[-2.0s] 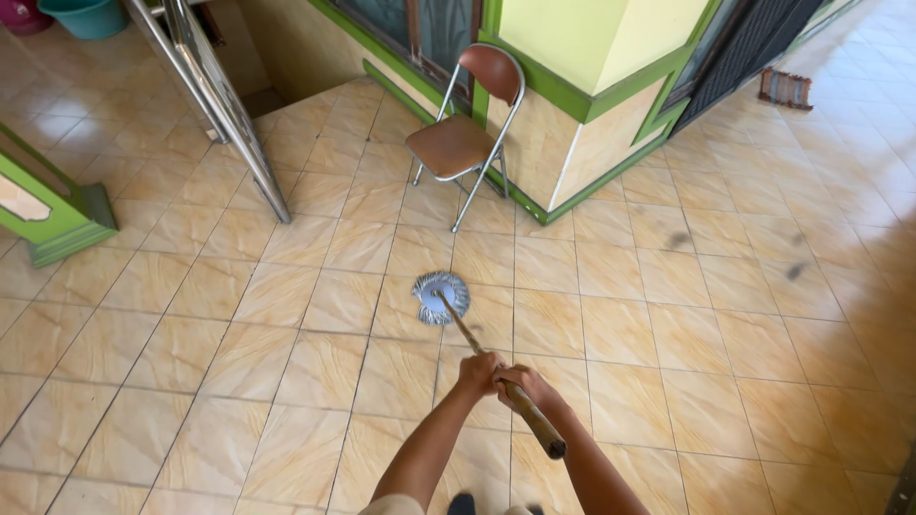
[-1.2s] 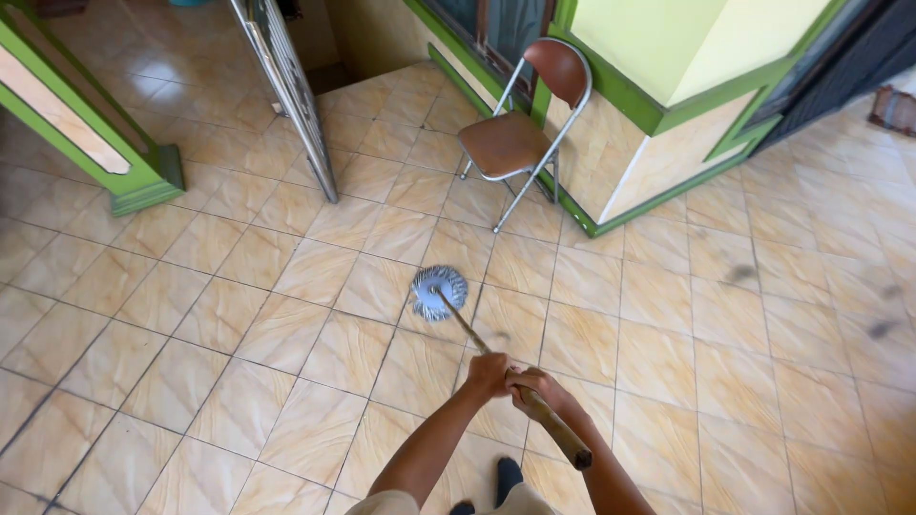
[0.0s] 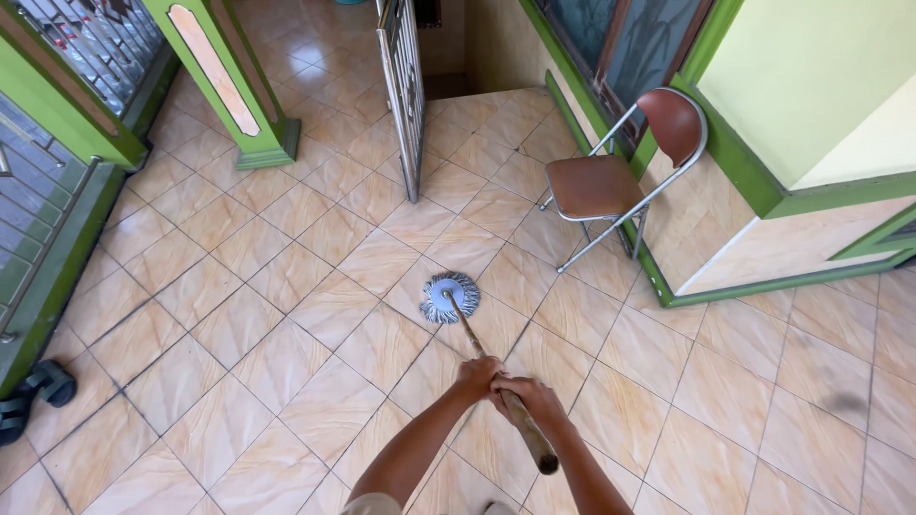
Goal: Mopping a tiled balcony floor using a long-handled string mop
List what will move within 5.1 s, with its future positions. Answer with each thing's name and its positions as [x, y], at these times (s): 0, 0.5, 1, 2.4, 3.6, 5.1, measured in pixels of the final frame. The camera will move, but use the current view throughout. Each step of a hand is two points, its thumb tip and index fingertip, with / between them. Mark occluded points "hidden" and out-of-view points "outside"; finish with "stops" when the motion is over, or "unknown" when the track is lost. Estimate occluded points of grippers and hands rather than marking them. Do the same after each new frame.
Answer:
long-handled string mop: [467, 328] [449, 296] [436, 279] [427, 233] [316, 176] [306, 141]
left hand: [511, 376]/[498, 384] [491, 348]/[484, 353] [483, 317]/[477, 324] [466, 278]/[469, 277] [373, 223]/[376, 218] [370, 168]/[365, 174]
right hand: [493, 393]/[495, 394] [475, 360]/[473, 356] [469, 315]/[462, 325] [469, 276]/[464, 277] [355, 213]/[361, 228] [355, 148]/[363, 157]

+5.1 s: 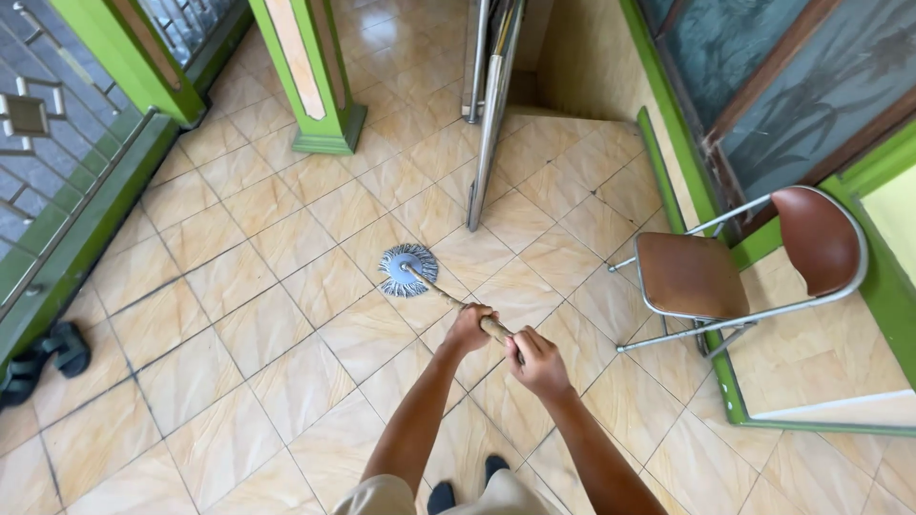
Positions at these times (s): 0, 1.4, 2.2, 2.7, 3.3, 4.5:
long-handled string mop: [437, 290] [413, 246] [409, 223] [384, 203] [348, 216] [291, 222]
left hand: [497, 319]/[490, 327] [473, 264]/[465, 276] [479, 252]/[471, 259] [454, 237]/[453, 231] [421, 247]/[420, 241] [364, 242]/[363, 239]
right hand: [510, 339]/[516, 349] [486, 281]/[488, 286] [498, 253]/[501, 259] [479, 222]/[480, 222] [437, 230]/[443, 235] [376, 223]/[380, 227]

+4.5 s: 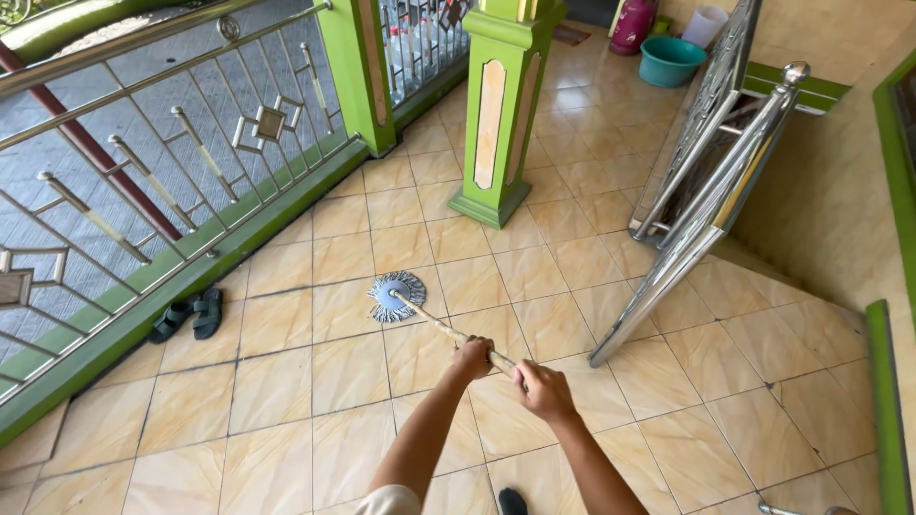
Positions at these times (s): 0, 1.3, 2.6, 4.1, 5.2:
long-handled string mop: [429, 318] [401, 321] [308, 368] [159, 440] [143, 429]
left hand: [493, 361]/[493, 356] [473, 349]/[473, 339] [394, 377]/[389, 364] [280, 395]/[275, 389] [265, 375]/[263, 376]
right hand: [517, 370]/[520, 376] [505, 346]/[511, 353] [411, 374]/[416, 377] [287, 377]/[304, 375] [263, 364]/[272, 364]

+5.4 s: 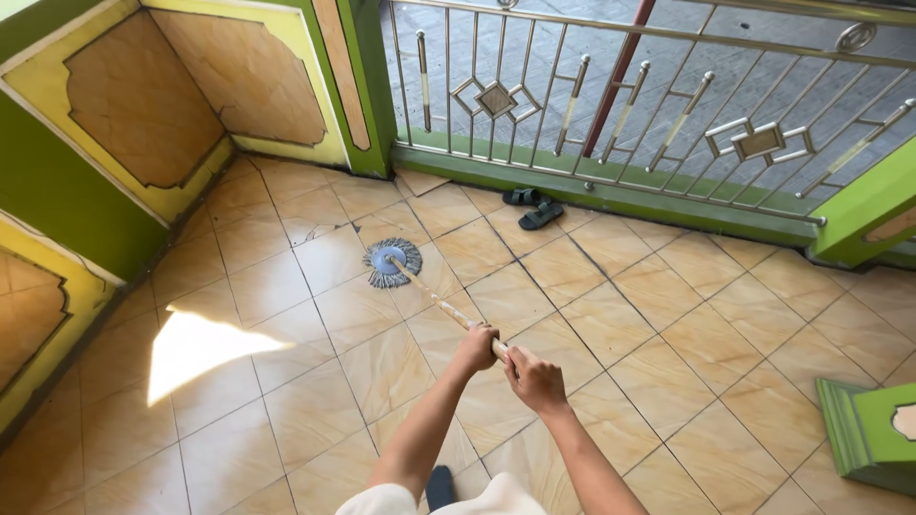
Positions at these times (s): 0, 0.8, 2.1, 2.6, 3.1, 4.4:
long-handled string mop: [431, 295] [384, 281] [353, 253] [350, 254] [342, 263] [302, 260]
left hand: [497, 346]/[495, 346] [459, 336]/[461, 333] [434, 288]/[431, 290] [430, 282]/[427, 287] [431, 289]/[425, 292] [389, 277]/[382, 289]
right hand: [507, 357]/[511, 358] [464, 335]/[472, 347] [433, 285]/[442, 295] [430, 280]/[442, 289] [439, 283]/[448, 292] [385, 284]/[394, 290]

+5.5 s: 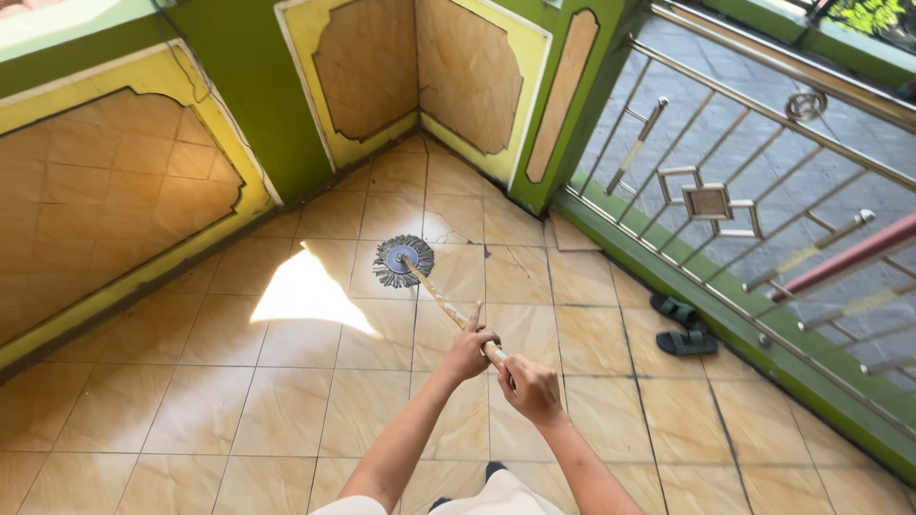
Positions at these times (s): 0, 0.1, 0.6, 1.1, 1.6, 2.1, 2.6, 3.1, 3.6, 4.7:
long-handled string mop: [437, 295] [439, 285] [444, 275] [413, 251] [392, 229] [401, 236] [402, 213] [385, 215] [367, 220] [300, 232]
left hand: [497, 349]/[500, 345] [494, 343]/[501, 338] [486, 328]/[493, 319] [457, 301]/[463, 289] [452, 273]/[447, 271] [456, 286]/[454, 280] [453, 253]/[446, 257] [439, 249]/[436, 255] [423, 264]/[428, 262] [354, 265]/[355, 266]
right hand: [501, 364]/[509, 374] [504, 352]/[512, 361] [497, 331]/[503, 337] [460, 299]/[466, 302] [441, 265]/[443, 264] [446, 267]/[444, 263] [443, 249]/[437, 245] [430, 246]/[426, 243] [426, 252]/[417, 249] [355, 257]/[346, 253]

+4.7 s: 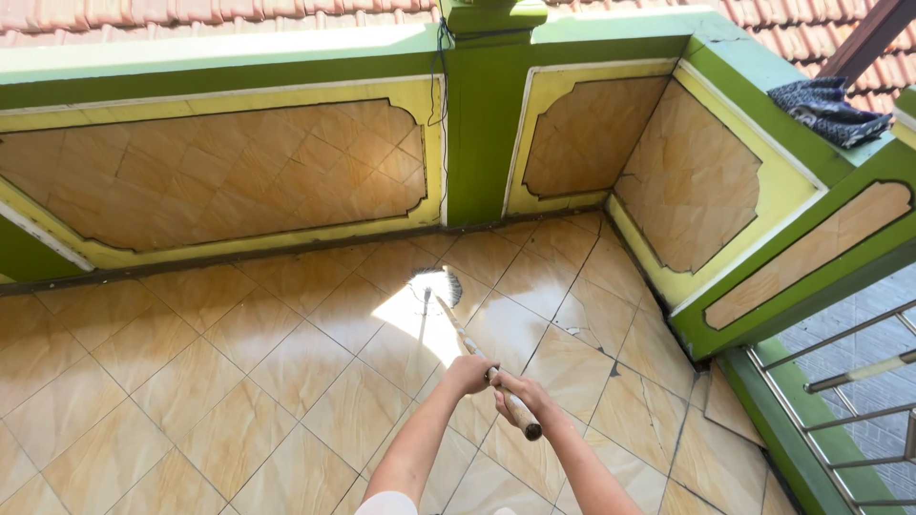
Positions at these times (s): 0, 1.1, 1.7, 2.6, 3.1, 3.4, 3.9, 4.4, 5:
long-handled string mop: [457, 325] [412, 314] [426, 323] [390, 323] [381, 328] [397, 323] [442, 319] [498, 326] [545, 327]
left hand: [491, 376]/[491, 376] [456, 368]/[459, 360] [479, 367]/[477, 359] [443, 351]/[439, 356] [446, 364]/[440, 367] [457, 360]/[457, 357] [488, 366]/[481, 368] [534, 380]/[535, 373] [574, 389]/[575, 384]
right hand: [500, 394]/[493, 386] [457, 379]/[453, 368] [486, 365]/[471, 361] [444, 372]/[435, 374] [442, 380]/[431, 381] [459, 370]/[447, 366] [488, 381]/[475, 378] [545, 388]/[534, 379] [596, 401]/[587, 392]

